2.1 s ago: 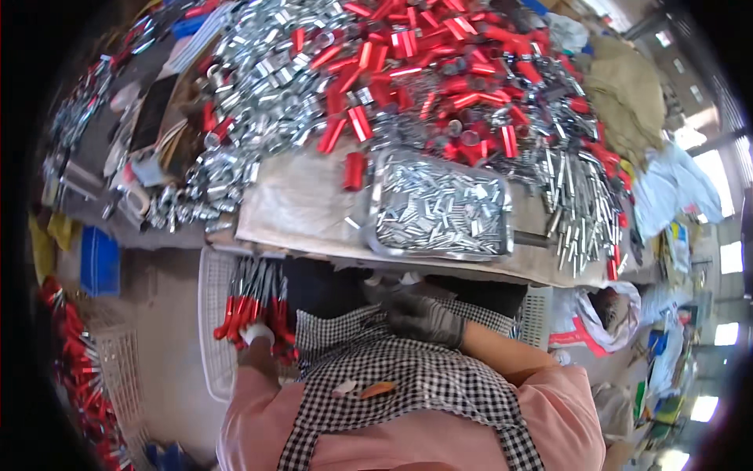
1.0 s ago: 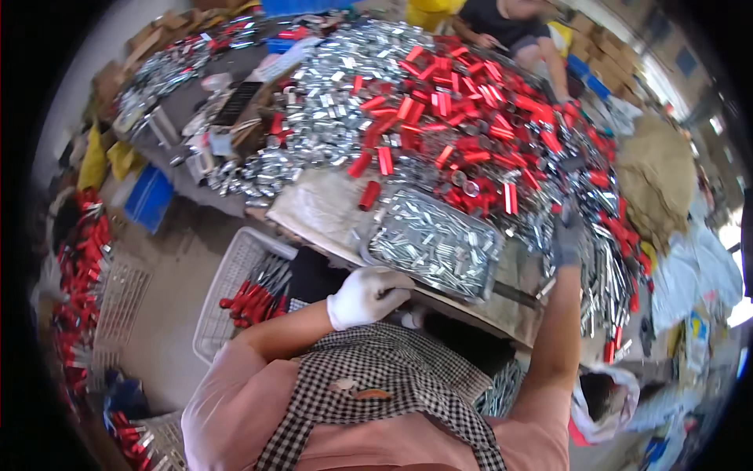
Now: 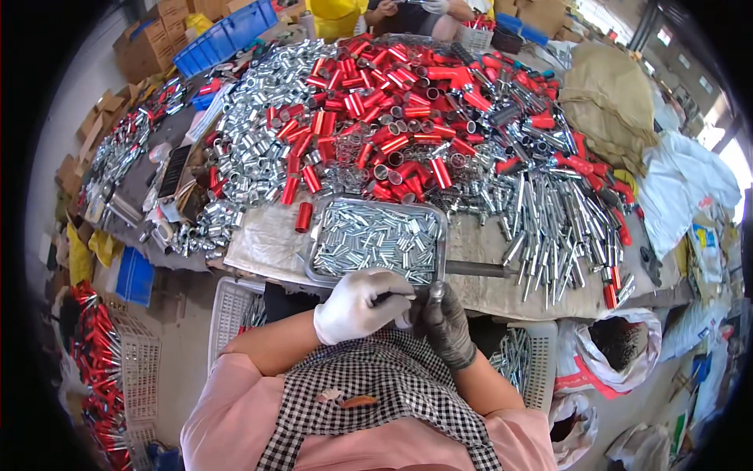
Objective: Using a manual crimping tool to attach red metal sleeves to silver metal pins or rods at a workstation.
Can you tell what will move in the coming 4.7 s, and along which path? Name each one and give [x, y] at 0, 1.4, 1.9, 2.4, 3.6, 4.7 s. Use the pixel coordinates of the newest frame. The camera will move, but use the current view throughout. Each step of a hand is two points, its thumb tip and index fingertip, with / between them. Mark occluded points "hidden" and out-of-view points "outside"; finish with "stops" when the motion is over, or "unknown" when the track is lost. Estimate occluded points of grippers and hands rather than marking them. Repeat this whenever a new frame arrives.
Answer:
steel tube tool body with black grip: [435, 297] [462, 262] [467, 252] [454, 263] [452, 258] [383, 317]
left hand: [402, 304]/[408, 295] [468, 174]/[471, 158] [468, 155]/[465, 149] [456, 132]/[456, 128] [451, 127]/[454, 118] [381, 324]/[383, 306]
right hand: [431, 295]/[414, 295] [454, 278]/[463, 260] [463, 270]/[466, 249] [452, 280]/[456, 262] [456, 274]/[458, 260] [385, 344]/[394, 287]

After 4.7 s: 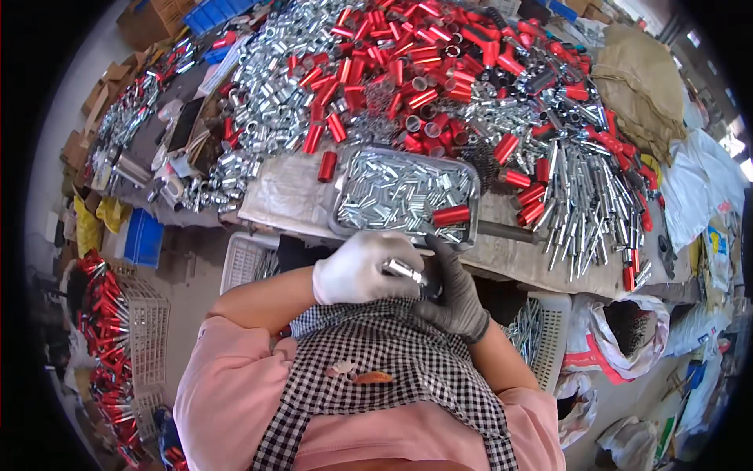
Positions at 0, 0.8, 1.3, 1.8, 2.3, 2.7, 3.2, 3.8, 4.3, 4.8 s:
steel tube tool body with black grip: [412, 276] [423, 279] [438, 286] [442, 261] [440, 253] [451, 247] [397, 201] stops
tangle of wire springs: [379, 100] [379, 100] [364, 78] [335, 53] [378, 101] [372, 100] [383, 81] [393, 79] [399, 67] [406, 68]
left hand: [410, 283]/[414, 264] [385, 199]/[372, 187] [377, 109]/[379, 108] [320, 51]/[322, 51] [372, 126]/[369, 125] [355, 127]/[340, 110] [352, 97]/[373, 84] [369, 89]/[381, 64] [374, 97]/[399, 68] [387, 98]/[398, 88]
right hand: [412, 305]/[424, 245] [438, 302]/[438, 278] [446, 305]/[449, 278] [453, 281]/[455, 256] [451, 272]/[448, 252] [458, 266]/[457, 246] [404, 214]/[407, 192] [372, 93]/[375, 96] [419, 57]/[411, 60] [421, 53]/[407, 63]

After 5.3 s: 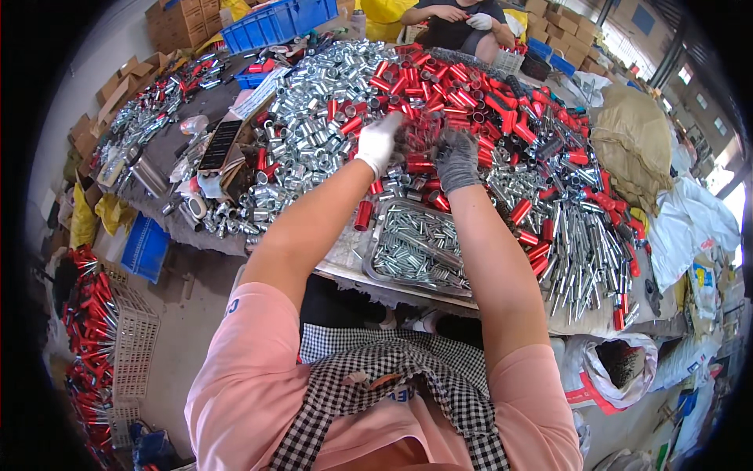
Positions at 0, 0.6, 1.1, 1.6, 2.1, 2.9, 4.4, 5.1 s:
tangle of wire springs: [420, 135] [397, 126] [410, 134] [400, 151] [416, 149] [420, 150] [410, 160] [429, 164]
left hand: [400, 120]/[402, 126] [356, 95]/[381, 101] [404, 118]/[412, 116] [393, 127]/[393, 140] [403, 143]/[404, 132] [408, 135]/[411, 131] [385, 139]/[397, 138] [417, 171]/[426, 140]
right hand: [443, 134]/[453, 128] [428, 156]/[455, 140] [437, 110]/[421, 127] [420, 143]/[418, 133] [434, 141]/[430, 133] [436, 151]/[431, 143] [436, 179]/[446, 164] [431, 180]/[429, 166]

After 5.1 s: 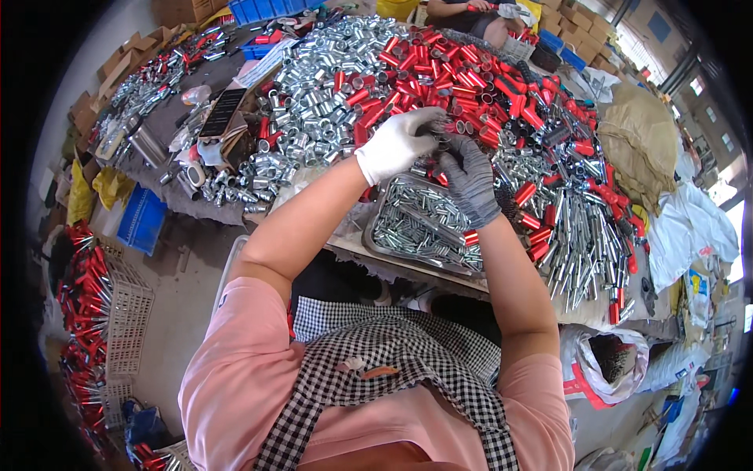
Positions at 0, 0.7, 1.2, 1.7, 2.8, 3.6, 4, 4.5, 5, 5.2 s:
steel tube tool body with black grip: [433, 226] [433, 226] [433, 226] [433, 226] [433, 226] [433, 226] [433, 224] [454, 217] [480, 219] [468, 266]
tangle of wire springs: [440, 139] [441, 163] [425, 143] hidden [442, 125] [421, 136] [416, 143] [409, 154] stops
single coil spring: hidden hidden hidden hidden hidden hidden [413, 135] [336, 204] [361, 211] [399, 238]
left hand: [428, 144]/[439, 114] [437, 177]/[438, 151] [426, 204]/[427, 206] [466, 146]/[429, 118] [432, 119]/[438, 108] [413, 118]/[406, 115] [418, 137]/[412, 125] [351, 208]/[355, 194] [376, 218]/[380, 202] [409, 260]/[418, 239]
right hand: [441, 154]/[440, 140] [450, 176]/[445, 171] [464, 183]/[466, 166] [439, 207]/[443, 192] [458, 116]/[454, 121] [461, 171]/[464, 169] [444, 237]/[449, 202] [467, 228]/[464, 203] [492, 236]/[490, 215] [491, 283]/[484, 261]

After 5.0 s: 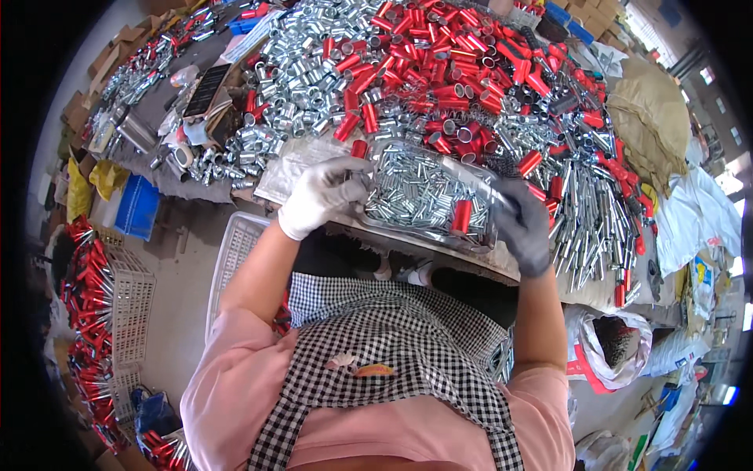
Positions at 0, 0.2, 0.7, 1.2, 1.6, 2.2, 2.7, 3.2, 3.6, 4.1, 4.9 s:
steel tube tool body with black grip: [480, 188] [466, 239] [483, 262] [541, 247] [541, 240] [530, 239] [521, 238] [487, 256] [451, 276] [435, 288] [486, 280]
steel barrel with rod: hidden hidden hidden hidden hidden hidden [640, 187] [418, 214] [387, 248] [407, 284] [463, 261]
single coil spring: [351, 180] [392, 208] [467, 255] [530, 239] [531, 235] [520, 235] [511, 235] [475, 250] [443, 274] hidden hidden
left hand: [366, 188]/[372, 171] [403, 232]/[413, 210] [461, 273]/[468, 260] [584, 367]/[584, 349] [602, 409]/[597, 398] [589, 264]/[591, 261] [634, 206]/[641, 178] [393, 206]/[394, 201] [351, 243]/[364, 239] [397, 264]/[402, 272] [454, 191]/[463, 183]
right hand: [495, 207]/[492, 184] [492, 258]/[485, 234] [467, 280]/[489, 248] [523, 257]/[529, 242] [533, 255]/[533, 241] [506, 250]/[524, 227] [513, 250]/[518, 236] [486, 270]/[495, 252] [441, 290]/[449, 268] [410, 310]/[427, 254] [464, 286]/[474, 260]

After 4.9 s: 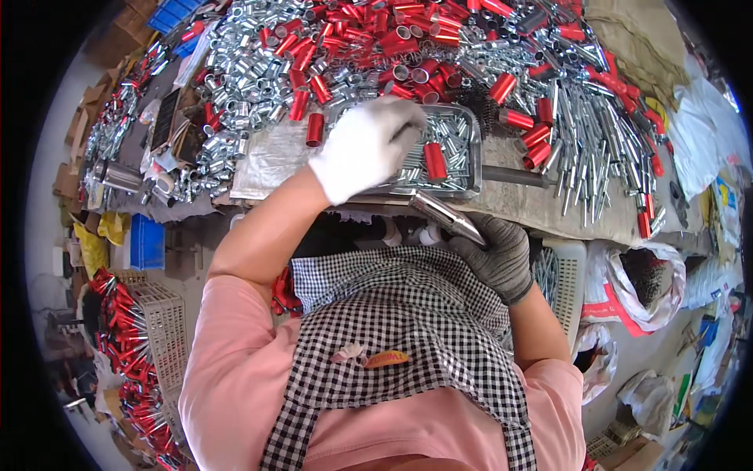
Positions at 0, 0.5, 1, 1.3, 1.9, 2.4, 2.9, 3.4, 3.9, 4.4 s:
steel tube tool body with black grip: [471, 233] [435, 244] [427, 254] [419, 271] [470, 266] [469, 256] [449, 254] [409, 259] [392, 251] [376, 241]
steel barrel with rod: [444, 215] [418, 239] [410, 248] [396, 266] [441, 238] [449, 220] [426, 219] [373, 229] [353, 231] [358, 227]
red metal sleeve: [434, 161] [434, 161] [434, 161] [434, 161] [445, 151] [378, 149] [368, 171] [322, 185] [301, 201] [329, 184]
left hand: [410, 141]/[420, 130] [403, 204]/[403, 207] [387, 262]/[388, 250] [390, 283]/[384, 253] [459, 167]/[432, 135] [370, 167]/[380, 153] [366, 182]/[363, 149] [317, 194]/[316, 149] [298, 200]/[290, 169] [319, 188]/[334, 150]
right hand: [450, 244]/[458, 212] [411, 257]/[417, 216] [412, 262]/[412, 227] [412, 275]/[410, 246] [467, 280]/[468, 249] [468, 266]/[454, 241] [450, 265]/[434, 240] [409, 265]/[391, 248] [386, 264]/[386, 234] [371, 254]/[361, 241]

